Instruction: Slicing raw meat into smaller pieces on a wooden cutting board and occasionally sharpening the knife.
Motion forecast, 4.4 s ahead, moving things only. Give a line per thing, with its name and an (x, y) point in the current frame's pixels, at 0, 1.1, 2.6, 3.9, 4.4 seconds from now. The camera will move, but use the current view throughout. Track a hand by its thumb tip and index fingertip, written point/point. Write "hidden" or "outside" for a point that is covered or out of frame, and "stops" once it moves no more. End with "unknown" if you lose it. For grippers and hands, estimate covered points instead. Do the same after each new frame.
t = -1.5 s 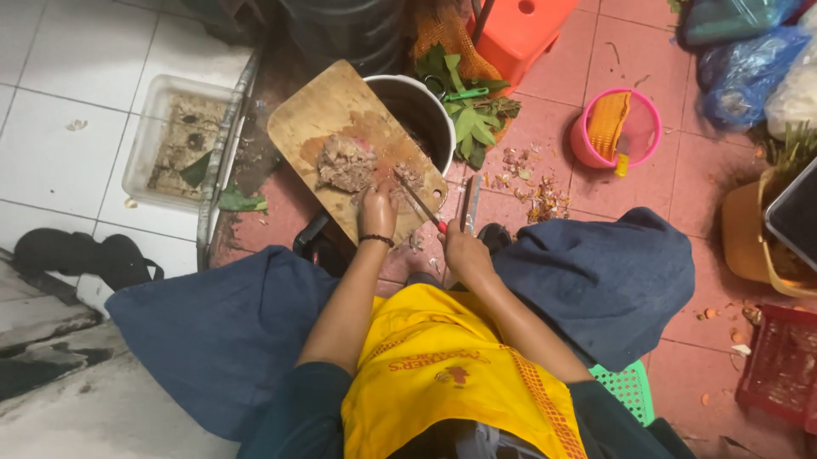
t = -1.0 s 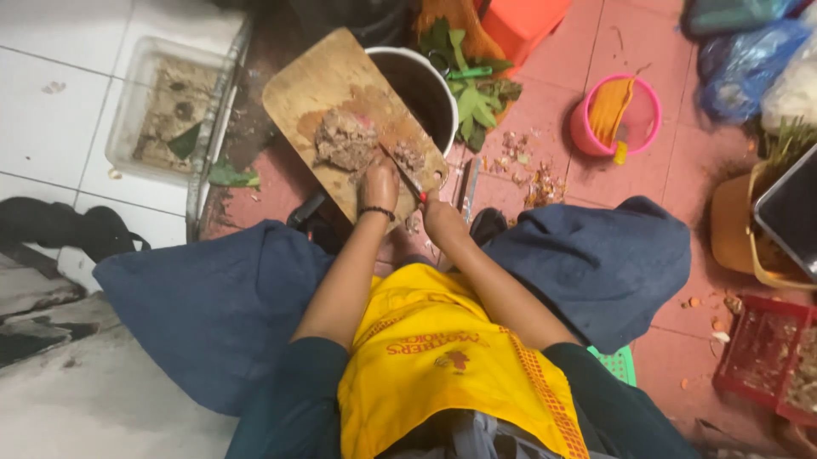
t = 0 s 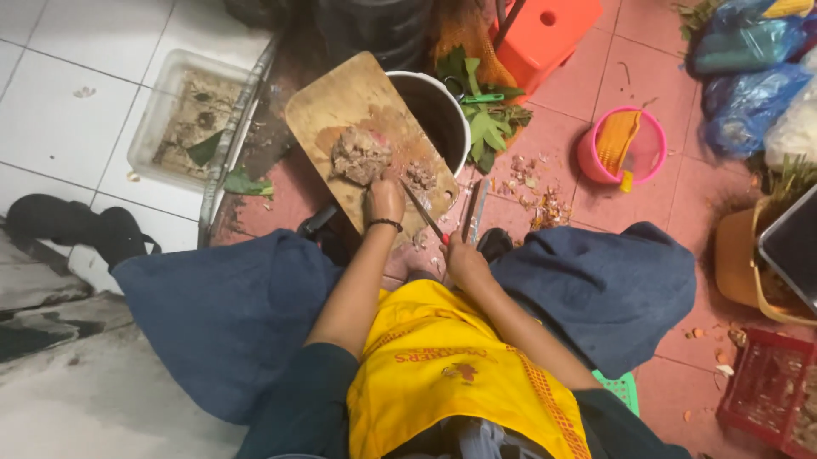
red-handled kitchen knife: (426, 214) (448, 152) (381, 164) (371, 148) (406, 206)
large irregular chunk of meat: (360, 154) (375, 154) (377, 151) (380, 140) (382, 141)
left hand: (395, 184)/(392, 177) (367, 154)/(358, 148) (365, 160)/(354, 152) (360, 159)/(355, 150) (359, 154)/(350, 135)
right hand: (442, 246)/(454, 247) (465, 183)/(474, 181) (408, 200)/(410, 200) (387, 167)/(402, 182) (428, 238)/(436, 225)

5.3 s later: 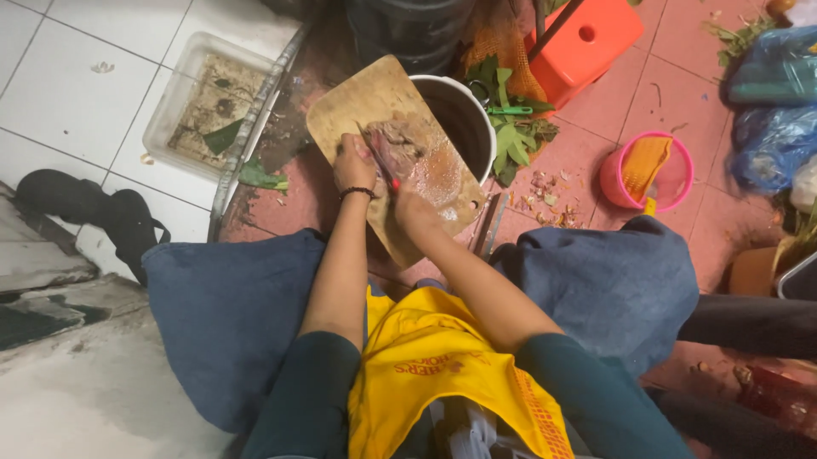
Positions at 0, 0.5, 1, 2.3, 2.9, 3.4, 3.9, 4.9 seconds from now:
red-handled kitchen knife: (382, 162) (382, 166) (399, 197) (387, 193) (390, 195) (449, 196) (457, 189) (421, 196)
large irregular chunk of meat: (393, 148) (399, 155) (392, 150) (404, 153) (404, 153) (382, 139) (368, 108) (371, 101)
smaller rounded pink chunk of meat: hidden hidden hidden (345, 181) (366, 187) (420, 189) (420, 189) (413, 177)
left hand: (362, 154)/(355, 143) (369, 170)/(364, 163) (371, 159)/(363, 151) (362, 176)/(349, 170) (374, 169)/(373, 168) (406, 161)/(409, 131) (377, 124)/(379, 95) (399, 190)/(391, 175)
right hand: (405, 195)/(409, 188) (395, 193)/(408, 193) (416, 223)/(421, 206) (419, 224)/(420, 215) (406, 223)/(412, 217) (463, 233)/(473, 235) (467, 226)/(475, 231) (435, 227)/(445, 230)

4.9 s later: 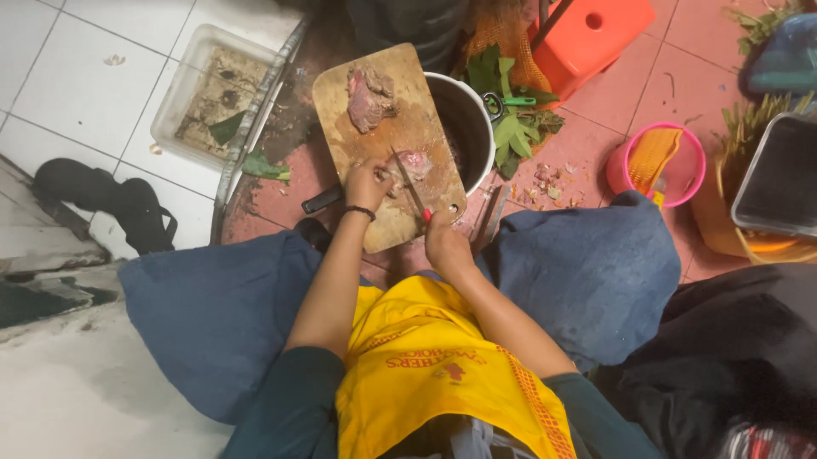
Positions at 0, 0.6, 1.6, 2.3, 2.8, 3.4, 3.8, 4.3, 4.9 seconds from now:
red-handled kitchen knife: (414, 191) (412, 171) (391, 165) (384, 150) (388, 157) (403, 179) (403, 163) (413, 182) (416, 188)
smaller rounded pink chunk of meat: (407, 171) (392, 177) (399, 162) (397, 154) (391, 138) (405, 152) (407, 143) stops
left hand: (392, 183)/(385, 167) (391, 174)/(388, 176) (386, 162)/(378, 155) (380, 149)/(374, 149) (379, 149)/(370, 146) (384, 157)/(374, 156) (377, 158)/(375, 149) (388, 183)/(385, 169) (397, 174)/(389, 164)
right hand: (428, 224)/(437, 226) (430, 212)/(440, 213) (410, 205)/(417, 203) (407, 190)/(410, 185) (405, 189)/(417, 179) (424, 213)/(429, 195) (417, 199)/(430, 195) (428, 212)/(436, 216) (436, 219)/(444, 215)

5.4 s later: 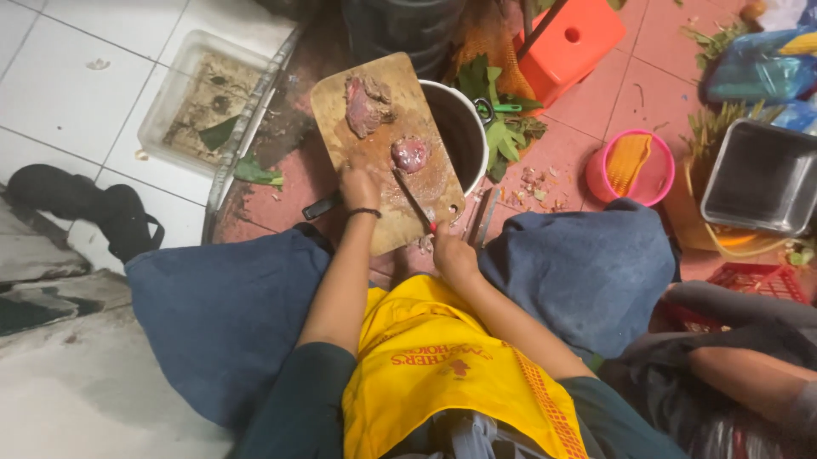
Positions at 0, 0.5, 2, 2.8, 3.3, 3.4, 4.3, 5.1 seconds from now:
red-handled kitchen knife: (416, 204) (415, 197) (399, 168) (424, 188) (419, 197) (420, 198) (408, 182) (426, 198)
thin slice of meat: (361, 171) (392, 179) (391, 175) (392, 182) (397, 179) (397, 180) (396, 167) (402, 183)
left hand: (370, 170)/(362, 165) (396, 181)/(387, 172) (396, 172)/(391, 176) (399, 186)/(390, 173) (403, 186)/(396, 177) (401, 186)/(395, 178) (397, 173)/(395, 172) (406, 191)/(400, 174)
right hand: (434, 238)/(447, 222) (434, 231)/(442, 229) (420, 195)/(426, 189) (439, 222)/(449, 224) (437, 229)/(449, 226) (438, 235)/(448, 231) (425, 216)/(433, 206) (447, 229)/(455, 230)

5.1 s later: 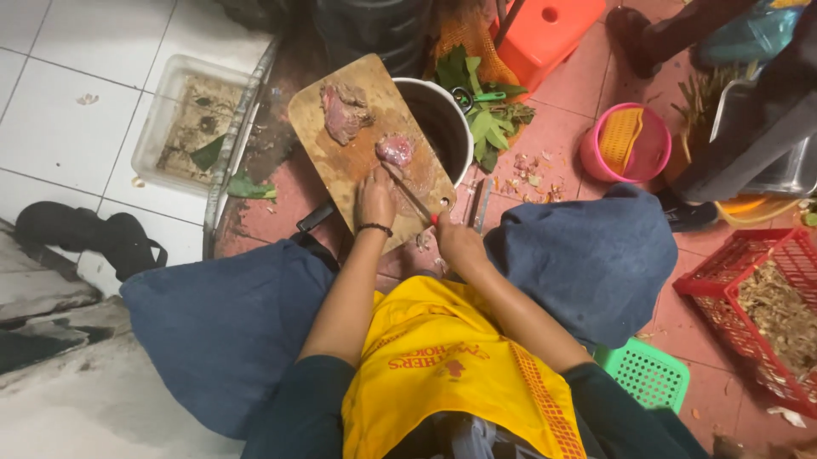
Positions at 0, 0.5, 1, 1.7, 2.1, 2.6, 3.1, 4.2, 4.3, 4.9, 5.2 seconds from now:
red-handled kitchen knife: (412, 198) (416, 195) (418, 198) (408, 199) (411, 208) (396, 188) (406, 201) (405, 206) (403, 199) (405, 214) (407, 220)
thin slice of meat: (387, 185) (389, 183) (388, 176) (375, 176) (380, 186) (376, 174) (374, 185) (372, 181) (372, 172) (368, 182) (370, 182)
left hand: (392, 192)/(384, 175) (396, 193)/(389, 178) (396, 190)/(390, 180) (382, 185)/(376, 171) (389, 194)/(383, 187) (383, 183)/(377, 173) (380, 188)/(372, 181) (378, 185)/(374, 182) (378, 176)/(375, 176) (373, 182)/(365, 173) (406, 169)/(407, 164)
right hand: (435, 227)/(444, 227) (436, 226)/(445, 226) (439, 230)/(447, 228) (430, 233)/(438, 234) (432, 241)/(443, 238) (421, 221)/(427, 217) (430, 231)/(440, 221) (425, 237)/(436, 233) (420, 229)/(429, 230) (429, 243)/(440, 244) (423, 244)/(432, 240)

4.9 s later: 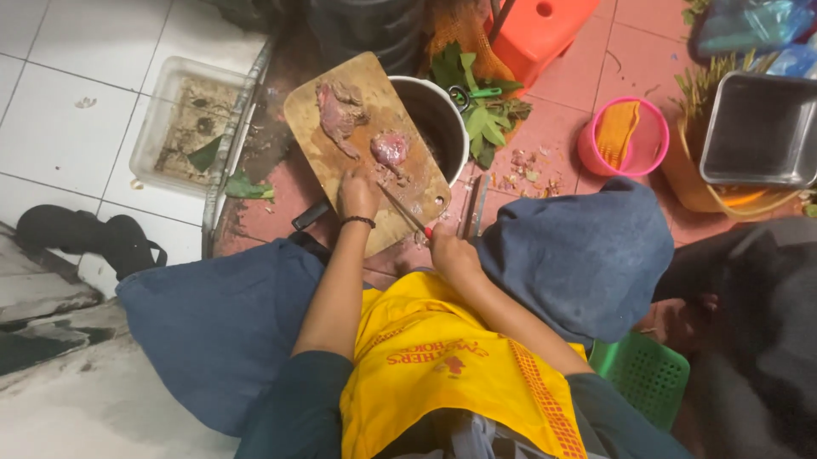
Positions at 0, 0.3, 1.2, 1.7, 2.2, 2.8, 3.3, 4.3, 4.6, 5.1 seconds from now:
red-handled kitchen knife: (406, 212) (407, 217) (414, 196) (406, 199) (400, 188) (402, 185) (391, 182) (393, 188) (399, 200) (401, 201)
left hand: (373, 180)/(366, 171) (406, 166)/(407, 161) (375, 185)/(377, 178) (380, 183)/(379, 175) (379, 175)/(379, 166) (380, 176)/(377, 171) (379, 178)/(375, 171) (376, 181)/(371, 177) (374, 176)/(366, 173) (370, 181)/(365, 172)
right hand: (430, 240)/(441, 241) (424, 241)/(433, 237) (430, 227)/(440, 228) (428, 230)/(436, 232) (421, 212)/(425, 207) (425, 212)/(428, 211) (414, 209)/(417, 198) (403, 215)/(411, 214) (414, 231)/(423, 229) (417, 230)/(428, 230)

